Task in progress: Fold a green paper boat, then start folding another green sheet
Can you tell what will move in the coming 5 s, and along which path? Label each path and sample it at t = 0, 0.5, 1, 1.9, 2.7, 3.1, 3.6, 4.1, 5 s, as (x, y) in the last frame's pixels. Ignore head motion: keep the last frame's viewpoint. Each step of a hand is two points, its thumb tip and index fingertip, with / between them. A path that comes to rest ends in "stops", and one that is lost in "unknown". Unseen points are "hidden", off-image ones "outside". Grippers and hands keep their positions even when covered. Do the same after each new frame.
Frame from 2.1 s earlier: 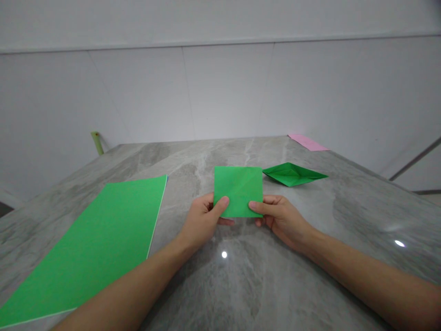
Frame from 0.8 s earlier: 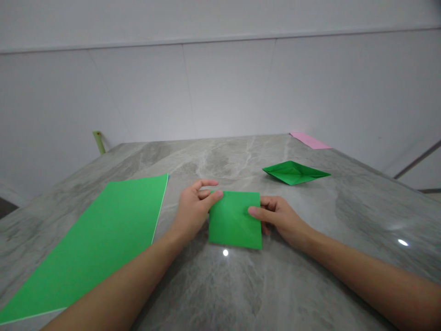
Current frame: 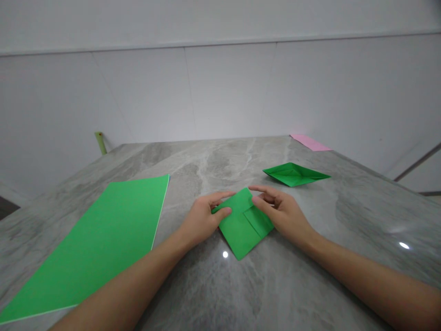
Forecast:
folded green paper square: (243, 222) (242, 224) (243, 221) (243, 236) (240, 221) stops
left hand: (233, 212)/(239, 194) (233, 209)/(228, 203) (227, 212)/(231, 208) (223, 231)/(229, 232) (225, 231)/(229, 218) (230, 241)/(229, 212) (230, 239)/(224, 206) (230, 245)/(223, 204) (231, 245)/(216, 204)
right hand: (252, 199)/(246, 191) (247, 208)/(247, 213) (245, 211)/(243, 214) (249, 227)/(231, 226) (250, 217)/(233, 212) (247, 227)/(229, 215) (245, 229)/(228, 219) (244, 232)/(228, 223) (244, 230)/(229, 223)

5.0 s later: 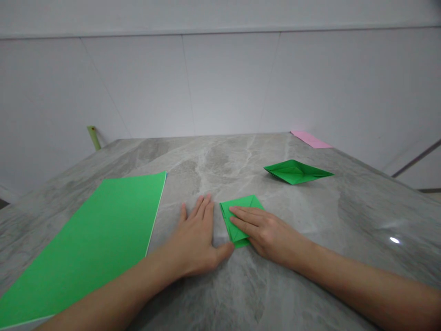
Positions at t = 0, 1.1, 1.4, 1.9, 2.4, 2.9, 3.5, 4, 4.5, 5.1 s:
left hand: (231, 245)/(215, 203) (232, 253)/(222, 204) (232, 253)/(220, 202) (233, 254)/(220, 203) (232, 251)/(219, 203) stops

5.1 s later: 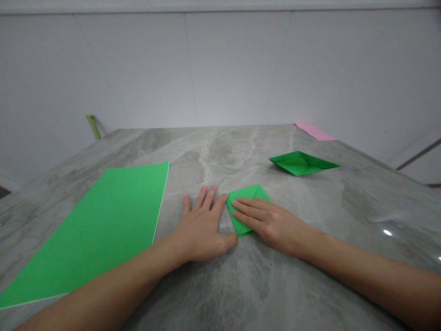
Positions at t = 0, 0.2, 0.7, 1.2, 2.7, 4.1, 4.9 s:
right hand: (247, 224)/(231, 215) (246, 224)/(231, 215) (244, 226)/(232, 215) (244, 226)/(231, 215) (243, 227)/(230, 217) (251, 230)/(231, 220) (239, 212)/(223, 210)

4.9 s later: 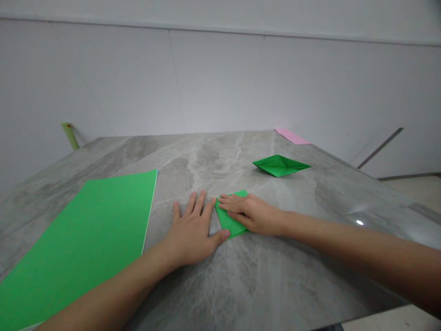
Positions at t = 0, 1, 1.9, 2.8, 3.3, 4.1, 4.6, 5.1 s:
folded green paper square: (236, 212) (235, 212) (227, 211) stops
left hand: (229, 230)/(213, 199) (229, 233)/(218, 203) (226, 236)/(212, 205) (222, 232)/(210, 199) stops

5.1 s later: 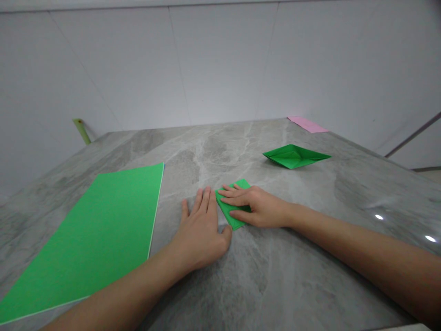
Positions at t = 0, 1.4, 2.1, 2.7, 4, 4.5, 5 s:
left hand: (226, 225)/(214, 192) (226, 226)/(211, 194) (229, 224)/(227, 212) (230, 224)/(226, 213) (228, 223)/(223, 222) (231, 225)/(222, 193) (232, 226)/(220, 189)
right hand: (232, 215)/(213, 204) (239, 236)/(217, 202) (240, 211)/(216, 200) (239, 213)/(215, 204) (234, 218)/(216, 208) (237, 213)/(219, 200) (243, 216)/(220, 207)

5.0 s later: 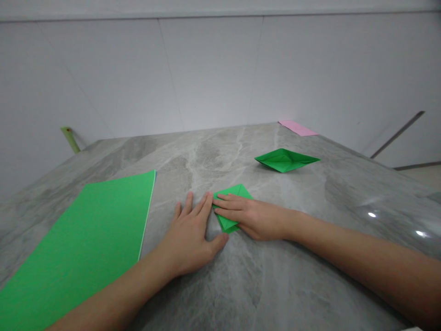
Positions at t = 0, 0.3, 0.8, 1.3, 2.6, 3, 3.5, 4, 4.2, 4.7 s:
right hand: (237, 223)/(212, 214) (234, 228)/(211, 217) (232, 234)/(209, 219) (232, 234)/(209, 219) (234, 219)/(211, 208) (234, 218)/(209, 211) (239, 208)/(235, 205) (236, 216)/(232, 220) (236, 218)/(232, 220) (236, 207)/(227, 209)

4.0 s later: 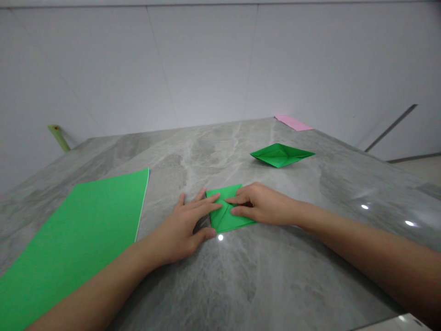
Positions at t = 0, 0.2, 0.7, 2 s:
left hand: (213, 230)/(223, 207) (211, 235)/(225, 215) (214, 235)/(227, 224) (214, 237)/(227, 219)
right hand: (231, 213)/(227, 216) (231, 214)/(227, 217) (231, 204)/(222, 206) (229, 213)/(216, 211)

